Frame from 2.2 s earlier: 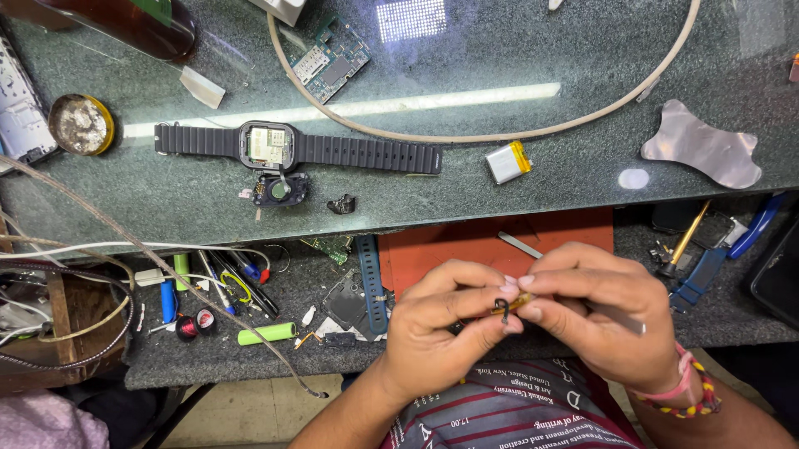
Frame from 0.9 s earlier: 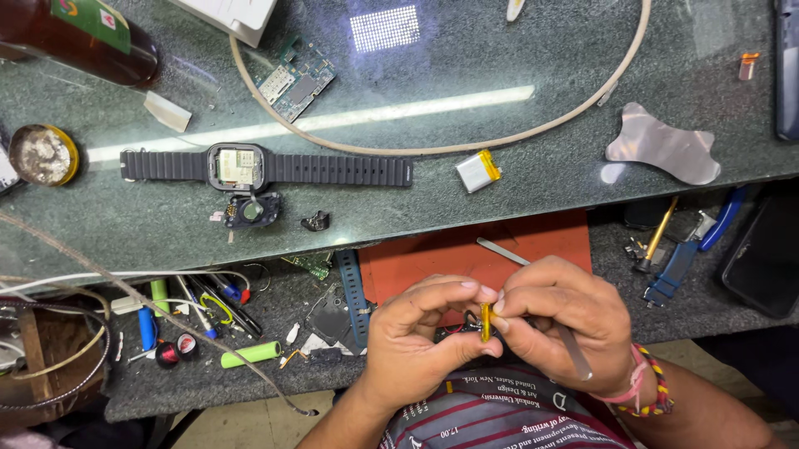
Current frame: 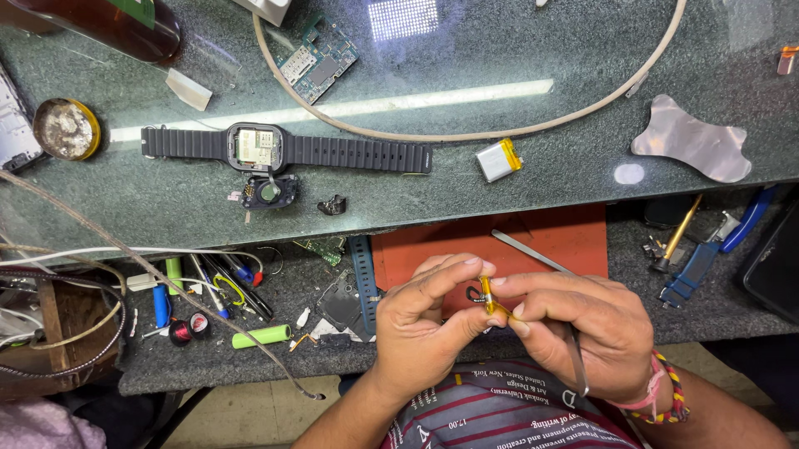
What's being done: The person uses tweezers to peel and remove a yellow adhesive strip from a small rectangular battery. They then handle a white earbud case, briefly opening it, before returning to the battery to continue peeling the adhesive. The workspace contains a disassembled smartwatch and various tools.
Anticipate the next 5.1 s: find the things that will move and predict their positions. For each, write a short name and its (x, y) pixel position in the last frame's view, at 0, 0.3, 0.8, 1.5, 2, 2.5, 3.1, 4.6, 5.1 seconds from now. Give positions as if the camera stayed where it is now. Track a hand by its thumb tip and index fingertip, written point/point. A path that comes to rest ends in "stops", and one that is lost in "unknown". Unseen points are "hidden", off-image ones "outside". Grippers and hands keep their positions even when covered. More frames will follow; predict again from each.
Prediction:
small silver battery with yellow tape and wires: (487, 294) (487, 295) (486, 293) (493, 292) (499, 287) (492, 284) (493, 288) (489, 276) (488, 283)
yellow adhesive strip: (502, 311) (503, 312) (509, 303) (522, 282) (520, 276) (522, 268) (518, 268) (515, 255) (497, 250)
metal tweezers: (576, 357) (576, 358) (587, 340) (593, 272) (581, 251) (601, 325) (547, 342) (582, 328) (547, 333)
left hand: (495, 318)/(481, 264) (497, 319)/(479, 263) (494, 309)/(476, 264) (502, 309)/(476, 258) (507, 314)/(479, 260) (480, 294)/(476, 265) (490, 299)/(483, 267) (482, 287)/(460, 253) (493, 302)/(465, 277)
right hand: (517, 321)/(526, 311) (517, 321)/(525, 315) (527, 310)/(531, 301) (529, 293)/(544, 247) (537, 283)/(535, 242) (528, 292)/(536, 272) (515, 297)/(529, 283) (520, 286)/(530, 266) (508, 280)/(513, 262)

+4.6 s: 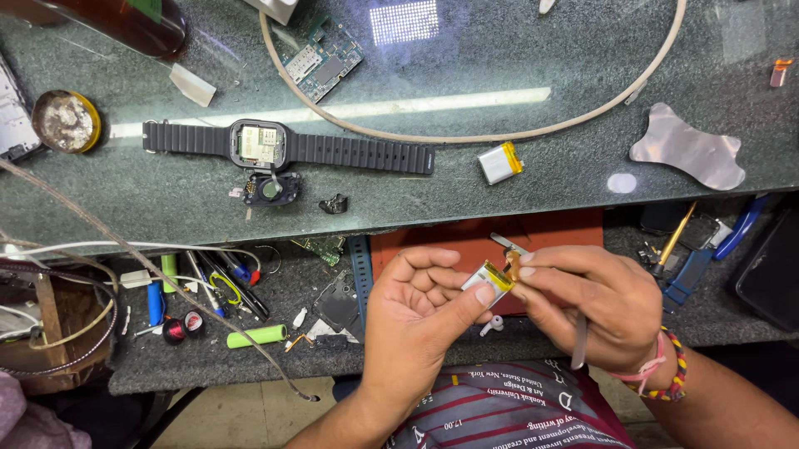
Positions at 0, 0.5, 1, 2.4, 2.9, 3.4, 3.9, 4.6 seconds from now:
small silver battery with yellow tape and wires: (487, 283) (486, 290) (497, 305) (499, 303) (495, 305) (486, 303) (471, 299) (470, 301)
yellow adhesive strip: (513, 263) (495, 257) (504, 272) (518, 291) (513, 301) (509, 298) (486, 292) (482, 296)
metal tweezers: (579, 337) (544, 341) (536, 345) (588, 278) (592, 282) (590, 280) (588, 305) (582, 357)
left hand: (480, 294)/(458, 259) (490, 309)/(463, 283) (499, 327)/(481, 305) (487, 314)/(490, 294) (482, 317)/(486, 299) (480, 317)/(479, 296) (470, 312)/(461, 295) (469, 314)/(457, 302)
right hand: (518, 293)/(528, 274) (506, 288)/(511, 270) (503, 297)/(521, 284) (529, 294)/(515, 292) (537, 296)/(520, 288) (541, 289)/(520, 284) (525, 301)/(517, 290) (506, 321)/(507, 308)

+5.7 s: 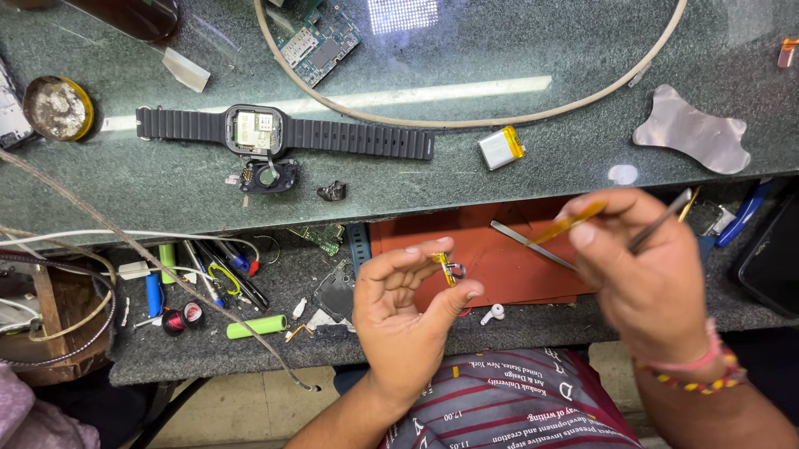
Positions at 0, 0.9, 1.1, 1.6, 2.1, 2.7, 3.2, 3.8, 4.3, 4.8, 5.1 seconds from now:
small silver battery with yellow tape and wires: (446, 268) (475, 270) (492, 271) (504, 288) (501, 292) (499, 290) (501, 273) (501, 268) (502, 276) (505, 262) (512, 268)
yellow adhesive strip: (568, 222) (583, 204) stops
metal tweezers: (657, 222) (687, 223) (569, 263) (576, 246) (580, 243) (580, 251) (584, 252) (581, 257) (578, 253) (574, 283) (572, 279)
left hand: (470, 290)/(419, 254) (497, 278)/(472, 241) (496, 285)/(486, 251) (514, 305)/(500, 257) (516, 315)/(504, 261) (504, 319)/(496, 259) (490, 286)/(491, 265) (486, 275)/(496, 254) (491, 280)/(498, 262) (499, 275)/(501, 249) (506, 278)/(509, 244)
right hand: (581, 234)/(577, 214) (582, 209)/(617, 163) (524, 286)/(530, 247) (530, 275)/(519, 286) (535, 279)/(528, 291) (536, 278)/(518, 283) (534, 268)/(521, 277) (530, 272)/(522, 278) (535, 273)/(526, 279) (520, 276)/(525, 256) (531, 266)/(534, 253)

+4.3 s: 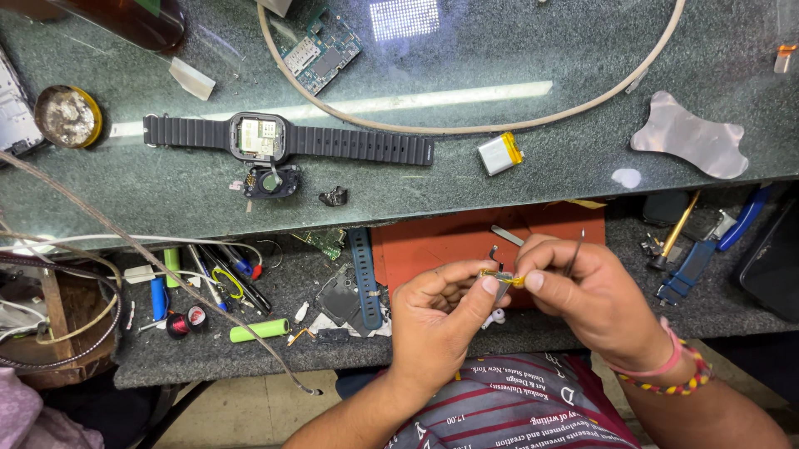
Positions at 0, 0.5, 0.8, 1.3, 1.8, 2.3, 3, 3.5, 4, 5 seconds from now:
small silver battery with yellow tape and wires: (499, 281) (501, 268) (507, 274) (506, 281) (446, 213) (437, 186) (432, 185) (437, 181) stops
metal tweezers: (574, 257) (571, 287) (569, 284) (576, 256) (558, 267) (513, 232) (560, 245) stops
flat silver tweezers: (508, 236) (508, 236) (508, 236) (508, 236) (508, 236) (500, 253) (547, 262) stops
white earbud case: hidden hidden hidden hidden hidden hidden outside hidden hidden (498, 252)
left hand: (489, 284)/(495, 267) (496, 279)/(498, 254) (502, 282)/(505, 249) (501, 286)/(501, 257) (434, 232)/(441, 216) (433, 225)/(439, 199) (433, 226)/(440, 204) (444, 237)/(453, 213) (503, 263)/(497, 214) (495, 239)/(515, 226)
right hand: (532, 277)/(524, 284) (517, 280)/(522, 260) (527, 270)/(530, 258) (535, 272)/(528, 275) (529, 271)/(529, 255) (524, 284)/(519, 244) outside outside unknown

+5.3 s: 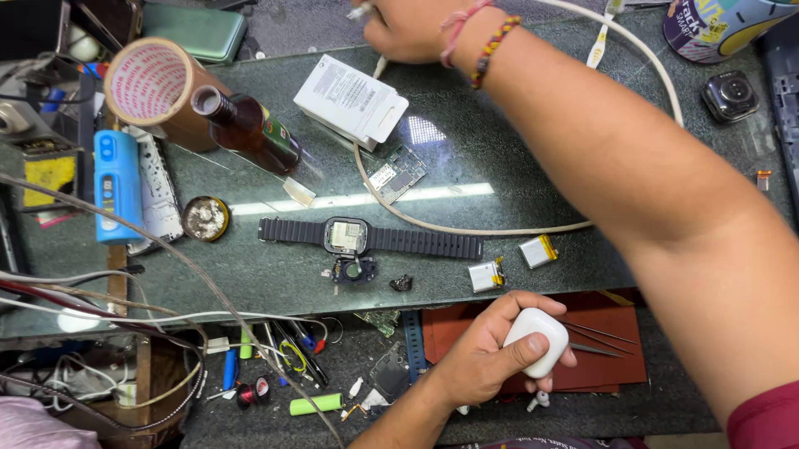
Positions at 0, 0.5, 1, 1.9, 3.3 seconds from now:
white earbud case: (536, 342) (532, 333) (532, 337) (520, 334) (499, 396)
thick white charging cable: (556, 229) (556, 238) (573, 242) (609, 249) (580, 430)
white cardboard box: (351, 102) (329, 65) (341, 37) (341, 37) hidden
left hand: (539, 338)/(556, 313) (542, 337)/(554, 304) (545, 347)/(557, 309) (524, 350)/(534, 302) (488, 375)/(507, 354)
right hand: (370, 32)/(361, 15) (358, 93)/(366, 35) unknown

